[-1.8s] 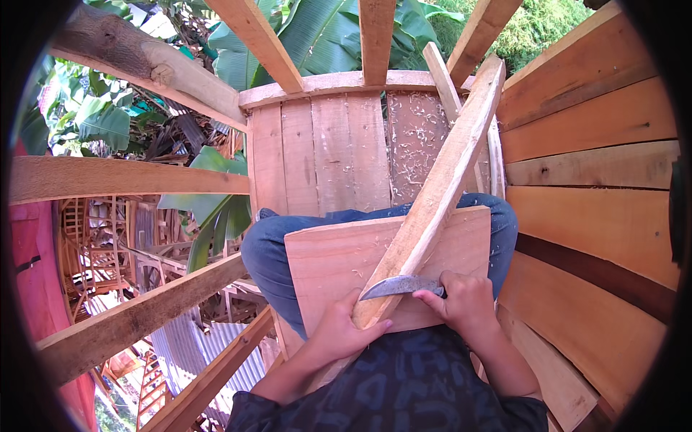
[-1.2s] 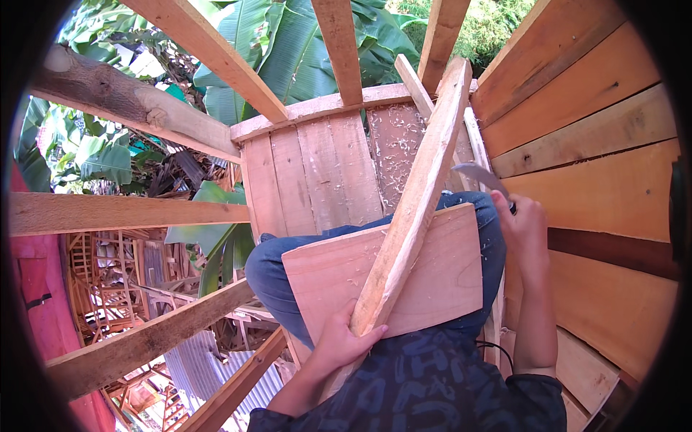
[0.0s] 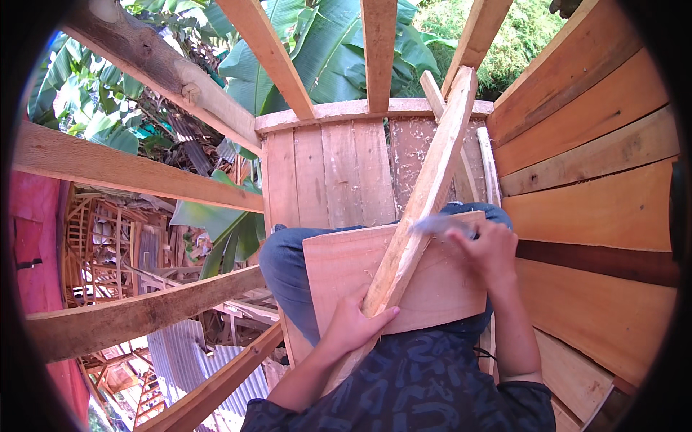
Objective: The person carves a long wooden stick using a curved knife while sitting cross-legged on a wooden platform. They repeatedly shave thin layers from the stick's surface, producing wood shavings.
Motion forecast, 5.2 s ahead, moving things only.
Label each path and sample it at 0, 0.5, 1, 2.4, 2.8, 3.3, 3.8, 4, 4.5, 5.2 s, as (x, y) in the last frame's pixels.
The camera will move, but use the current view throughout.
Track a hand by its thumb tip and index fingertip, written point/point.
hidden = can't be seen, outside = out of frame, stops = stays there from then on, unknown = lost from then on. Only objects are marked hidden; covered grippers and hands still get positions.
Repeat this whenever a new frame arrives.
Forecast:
long wooden stick: (425, 203) (434, 208) (434, 207) (442, 200) (442, 201) (440, 201) (432, 200) stops
curved knife: (449, 226) (424, 266) (519, 203) (430, 253) (497, 212) (454, 236) (438, 246) (429, 252) (440, 234) (443, 233)
left hand: (396, 314)/(385, 294) (398, 318)/(387, 299) (397, 319)/(386, 304) (401, 321)/(388, 306) (402, 320)/(390, 307) (403, 317)/(392, 301) (400, 315)/(388, 300) (395, 320)/(384, 301) stops
right hand: (454, 225)/(487, 235) (424, 275)/(456, 276) (517, 215)/(529, 241) (437, 264)/(465, 267) (498, 225)/(510, 245) (453, 246)/(478, 251) (433, 261)/(458, 265) (432, 261)/(456, 266) (438, 246)/(457, 250) (444, 242)/(470, 247)

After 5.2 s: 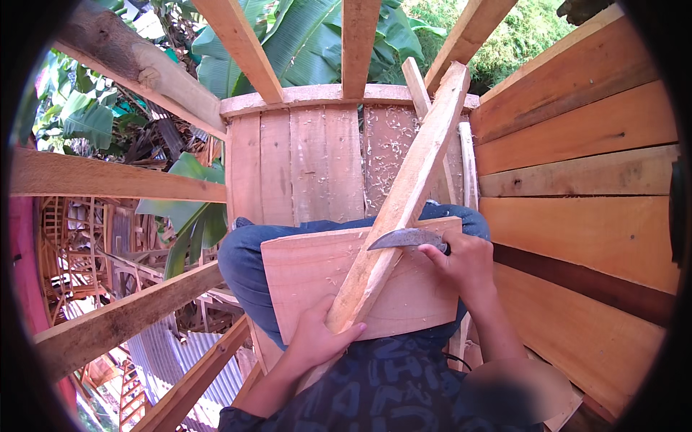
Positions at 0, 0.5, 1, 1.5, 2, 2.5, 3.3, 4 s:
curved knife: (416, 238) (417, 241) (381, 283) (415, 240) (407, 243) (450, 197) (455, 202) (465, 159)
right hand: (416, 249)/(444, 254) (413, 260)/(437, 264) (387, 297)/(418, 291) (419, 252)/(441, 259) (414, 256)/(437, 258) (454, 211)/(461, 227) (458, 214)/(463, 233) (462, 180)/(472, 199)

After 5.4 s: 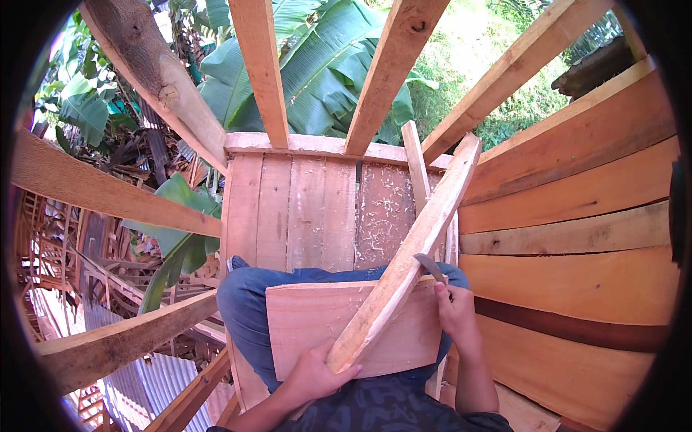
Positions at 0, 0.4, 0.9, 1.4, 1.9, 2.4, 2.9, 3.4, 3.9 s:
long wooden stick: (413, 255) (410, 249) (406, 257) (417, 255) (409, 259) (399, 253) (402, 255) (400, 256) (402, 261)
curved knife: (435, 270) (416, 280) (407, 290) (392, 315) (387, 324) (393, 303) (374, 329) (400, 295) (411, 293)
right hand: (434, 286)/(435, 300) (420, 285)/(441, 290) (411, 299)/(438, 301) (399, 319)/(425, 316) (393, 331)/(412, 332) (393, 316)/(409, 319) (378, 342)/(397, 336) (402, 306)/(419, 308) (410, 303)/(423, 310)

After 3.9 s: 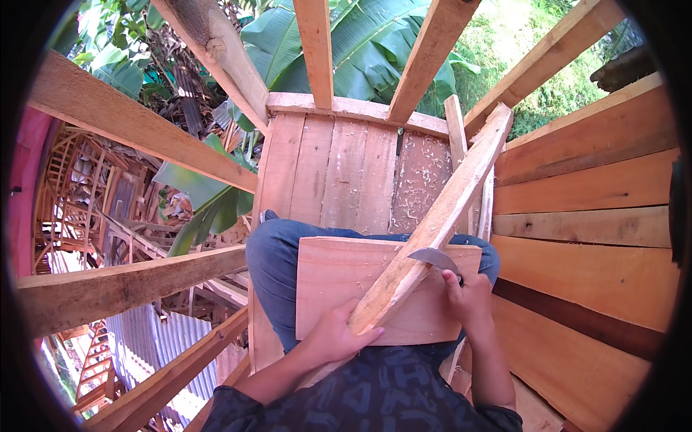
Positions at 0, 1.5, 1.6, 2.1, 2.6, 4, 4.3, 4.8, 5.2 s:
curved knife: (442, 261) (429, 285) (410, 302) (427, 281) (404, 307) (406, 297) (413, 286) (438, 261) (433, 258)
right hand: (441, 271)/(452, 282) (429, 297)/(444, 304) (413, 316)/(433, 317) (427, 294)/(445, 301) (419, 306)/(434, 310) (422, 298)/(436, 303) (434, 288)/(444, 293) (428, 282)/(442, 287) (429, 282)/(443, 287)

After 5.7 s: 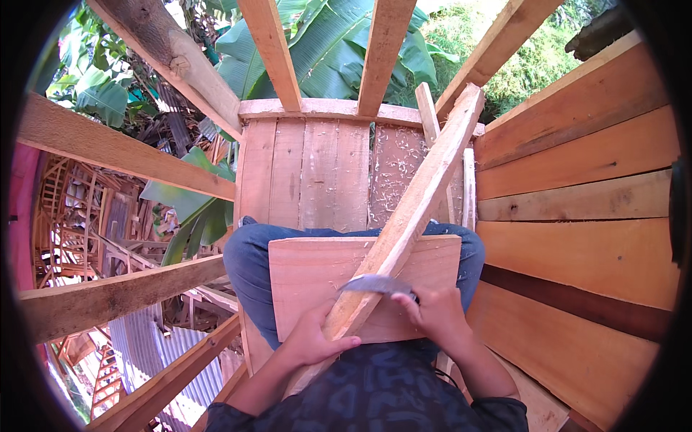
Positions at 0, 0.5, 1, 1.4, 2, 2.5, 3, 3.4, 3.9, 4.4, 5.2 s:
long wooden stick: (410, 218) (414, 217) (413, 216) (413, 216) (428, 219) (406, 217) (404, 219) (411, 225) (410, 224) (416, 227) (418, 229)
curved knife: (386, 284) (418, 252) (377, 295) (397, 270) (454, 241) (384, 293) (410, 267) (499, 225) (420, 263) (392, 297) (470, 256)
left hand: (362, 340)/(351, 311) (363, 338)/(349, 310) (361, 340)/(348, 309) (361, 341)/(349, 311) (364, 342)/(352, 315) (359, 337)/(345, 298) (361, 334)/(347, 297) (358, 340)/(345, 308) stops
right hand: (403, 289)/(419, 290) (414, 272)/(425, 276) (393, 296)/(410, 294) (408, 279)/(421, 281) (456, 254)/(458, 267) (389, 305)/(412, 307) (409, 280)/(437, 280) (489, 242)/(496, 259) (420, 271)/(449, 274) (410, 297)/(436, 303) (471, 266)/(487, 283)

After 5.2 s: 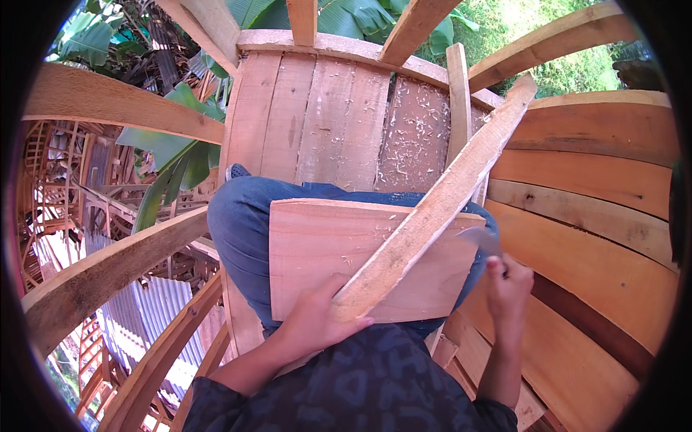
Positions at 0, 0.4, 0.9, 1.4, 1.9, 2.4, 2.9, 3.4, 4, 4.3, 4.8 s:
long wooden stick: (441, 205) (439, 205) (436, 198) (434, 203) (444, 208) (431, 201) (432, 204) (429, 197) (423, 192) (425, 184) (420, 165)
curved knife: (488, 242) (430, 256) (464, 221) (398, 275) (545, 191) (448, 224) (426, 243) (442, 214) (495, 182) (485, 197) (436, 210)
left hand: (370, 322)/(355, 286) (374, 320)/(360, 283) (369, 316)/(355, 279) (366, 319)/(352, 281) (365, 323)/(353, 286) (370, 315)/(357, 277) (365, 318)/(353, 281) (368, 311)/(355, 274) (354, 320)/(337, 288) (357, 320)/(337, 288) (350, 333)/(322, 296)
right hand: (489, 255)/(498, 273) (437, 262)/(471, 270) (482, 222)/(501, 240) (411, 283)/(441, 286) (530, 204)/(532, 235) (451, 231)/(479, 242) (436, 249)/(462, 256) (451, 220)/(475, 231) (487, 202)/(490, 226) (492, 211)/(487, 231) (437, 234)/(436, 210)

